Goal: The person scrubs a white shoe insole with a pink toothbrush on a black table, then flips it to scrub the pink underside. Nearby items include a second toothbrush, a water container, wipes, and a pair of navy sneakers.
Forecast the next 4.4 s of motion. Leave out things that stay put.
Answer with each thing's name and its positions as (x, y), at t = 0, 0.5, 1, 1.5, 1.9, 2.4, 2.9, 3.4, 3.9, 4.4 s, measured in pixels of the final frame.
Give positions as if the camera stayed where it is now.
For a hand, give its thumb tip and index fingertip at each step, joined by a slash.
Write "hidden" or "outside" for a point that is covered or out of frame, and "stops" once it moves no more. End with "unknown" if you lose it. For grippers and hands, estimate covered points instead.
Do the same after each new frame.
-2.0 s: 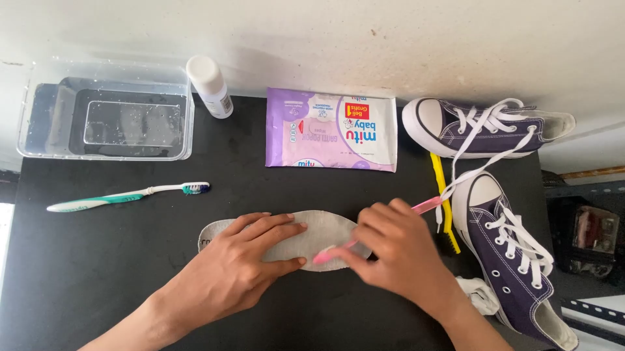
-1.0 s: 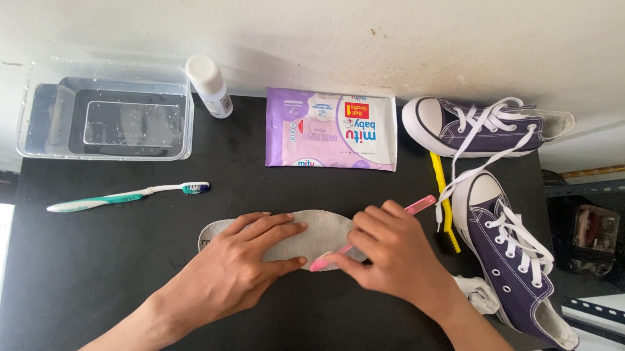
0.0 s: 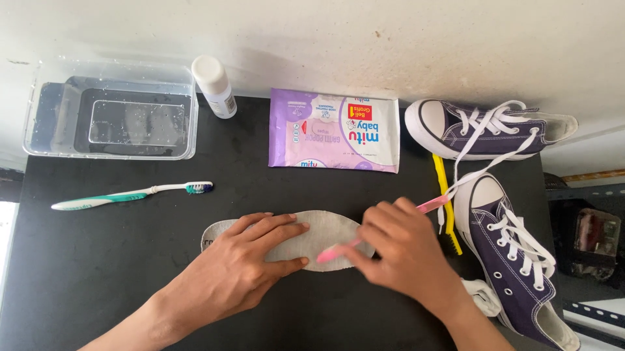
white shoe insole: (290, 241) (290, 241) (291, 242) (291, 241) (290, 240) (291, 241) (291, 252) (277, 282) (337, 259) (307, 276)
pink toothbrush: (384, 228) (382, 231) (386, 228) (438, 200) (378, 233) (382, 231) (432, 200) (394, 224) (411, 206) (364, 248)
left hand: (285, 268)/(306, 260) (286, 266)/(305, 261) (286, 267)/(306, 262) (286, 266)/(303, 261) (285, 268)/(304, 262) (286, 267)/(306, 261) (295, 283)/(304, 255) (295, 283)/(308, 253) (296, 280)/(307, 250) (298, 284)/(310, 242)
right hand: (332, 244)/(368, 245) (323, 255)/(366, 250) (331, 247)/(366, 244) (381, 198)/(412, 208) (323, 259)/(363, 250) (328, 256)/(364, 245) (382, 201)/(406, 201) (344, 237)/(366, 230) (361, 208)/(385, 209) (317, 280)/(351, 268)

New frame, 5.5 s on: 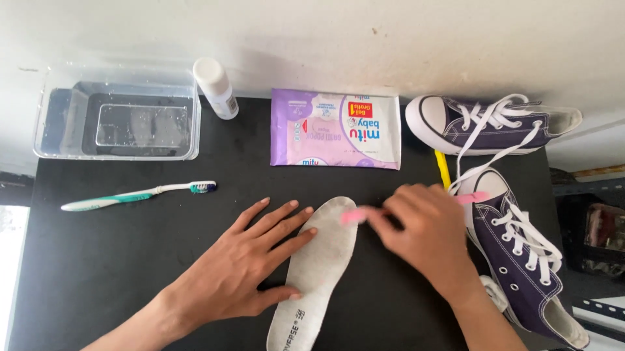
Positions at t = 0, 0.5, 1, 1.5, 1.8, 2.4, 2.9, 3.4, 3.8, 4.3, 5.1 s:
pink toothbrush: (415, 207) (388, 223) (381, 228) (381, 232) (411, 209) (402, 214) (388, 225) (387, 231) (424, 205) (424, 206) (394, 224)
right hand: (354, 209)/(393, 220) (354, 240)/(365, 237) (351, 229)/(368, 245) (347, 230)/(367, 247) (377, 198)/(396, 223) (364, 205)/(385, 223) (352, 224)/(369, 236) (340, 246)/(377, 245) (385, 192)/(408, 217) (384, 195)/(406, 219) (355, 220)/(376, 236)

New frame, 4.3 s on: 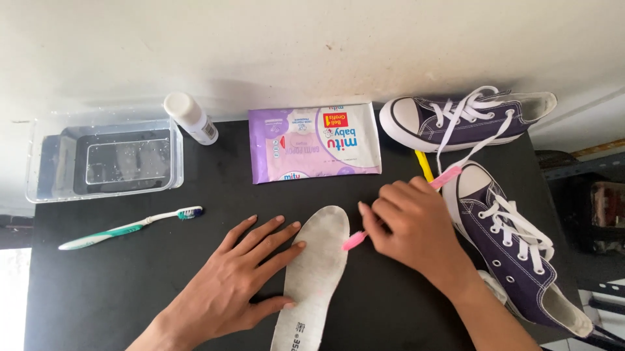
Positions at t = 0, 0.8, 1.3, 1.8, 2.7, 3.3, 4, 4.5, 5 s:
pink toothbrush: (402, 208) (376, 228) (378, 227) (374, 231) (390, 217) (377, 229) (386, 221) (384, 222) (376, 230)
right hand: (362, 200)/(387, 222) (338, 228)/(360, 242) (340, 226)/(362, 240) (336, 230)/(358, 242) (352, 213)/(374, 226) (338, 226)/(362, 240) (346, 219)/(365, 230) (346, 217)/(368, 233) (336, 228)/(359, 242)

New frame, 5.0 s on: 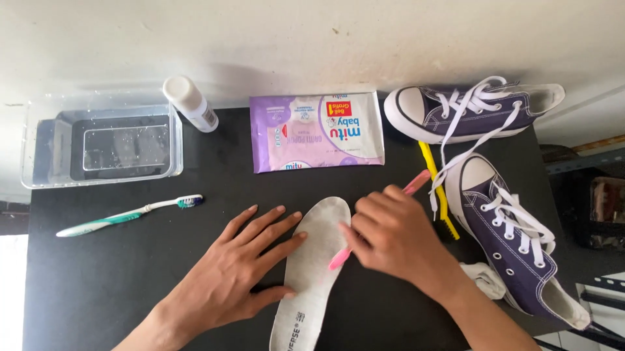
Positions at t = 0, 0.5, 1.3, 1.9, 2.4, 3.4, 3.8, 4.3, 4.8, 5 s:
white shoe insole: (311, 277) (310, 275) (309, 275) (309, 275) (309, 276) (307, 277) (302, 244) (301, 234) (304, 251) (305, 251)
pink toothbrush: (380, 220) (381, 219) (406, 202) (422, 193) (414, 198) (361, 224) (367, 230) (344, 218) (347, 211) (352, 228)
left hand: (298, 292)/(306, 236) (297, 291)/(306, 234) (296, 292)/(305, 233) (296, 292)/(305, 233) (296, 290)/(305, 233) (294, 290)/(303, 232) (297, 295)/(303, 226) (296, 284)/(297, 233) (293, 283)/(295, 259) (297, 288)/(292, 270)
right hand: (339, 218)/(362, 232) (341, 216)/(366, 232) (364, 195)/(389, 215) (380, 181)/(403, 205) (370, 188)/(392, 210) (316, 258)/(322, 187) (348, 204)/(349, 183) (343, 220)/(341, 200) (355, 219)/(349, 208) (350, 233)/(354, 230)

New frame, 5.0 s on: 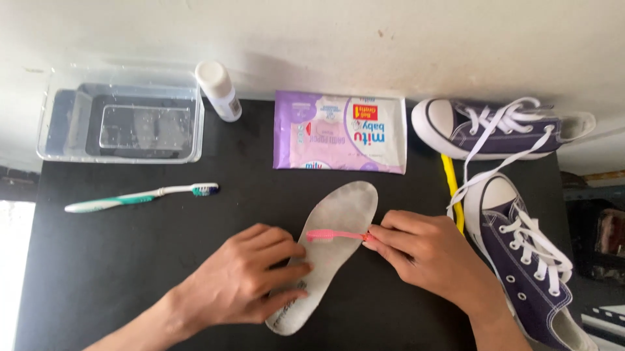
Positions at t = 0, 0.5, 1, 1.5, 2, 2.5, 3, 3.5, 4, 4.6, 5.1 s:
white shoe insole: (321, 255) (321, 254) (321, 253) (320, 252) (320, 253) (318, 258) (309, 280) (307, 278) (314, 270) stops
pink toothbrush: (369, 237) (364, 240) (363, 235) (369, 231) (378, 231) (388, 219) (361, 228) (371, 240) (375, 235) (383, 210) (391, 211)
left hand: (311, 293)/(306, 274) (307, 281)/(309, 269) (305, 282)/(311, 264) (304, 281)/(310, 264) (305, 279)/(308, 264) (306, 281)/(312, 264) (307, 285)/(310, 267) (304, 280)/(304, 244) (303, 276)/(305, 241) (304, 277)/(308, 239) (301, 274)/(306, 247)
right hand: (368, 241)/(372, 239) (363, 243)/(364, 244) (362, 242)/(361, 235) (366, 235)/(366, 228) (375, 231)/(379, 226) (386, 220)/(389, 218) (358, 227)/(364, 224) (365, 243)/(371, 241) (368, 236)/(374, 234) (378, 208)/(388, 211) (383, 213)/(395, 214)

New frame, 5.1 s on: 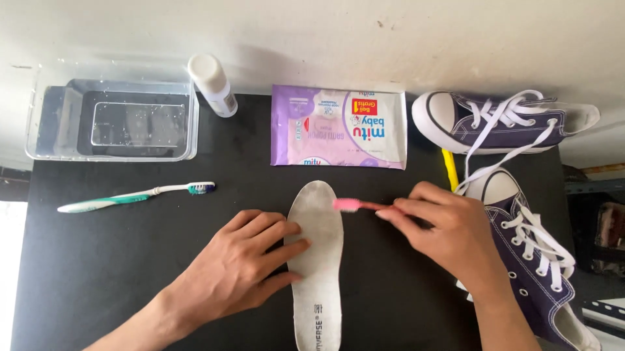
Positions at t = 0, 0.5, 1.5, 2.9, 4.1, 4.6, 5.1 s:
white shoe insole: (316, 266) (316, 268) (312, 282) (314, 280) (306, 276) (281, 283) (284, 280)
pink toothbrush: (391, 209) (392, 207) (395, 203) (371, 255) (381, 222) (375, 238) (375, 252)
left hand: (300, 275)/(305, 247) (301, 273)/(304, 257) (303, 279)/(293, 277) (303, 278)/(296, 275) (300, 271)/(306, 246) (308, 304)/(314, 236) (289, 319)/(321, 241)
right hand: (382, 210)/(395, 212) (377, 207)/(397, 209) (389, 202)/(401, 203) (360, 258)/(377, 257) (374, 221)/(386, 222) (360, 240)/(379, 241) (367, 253)/(383, 253)

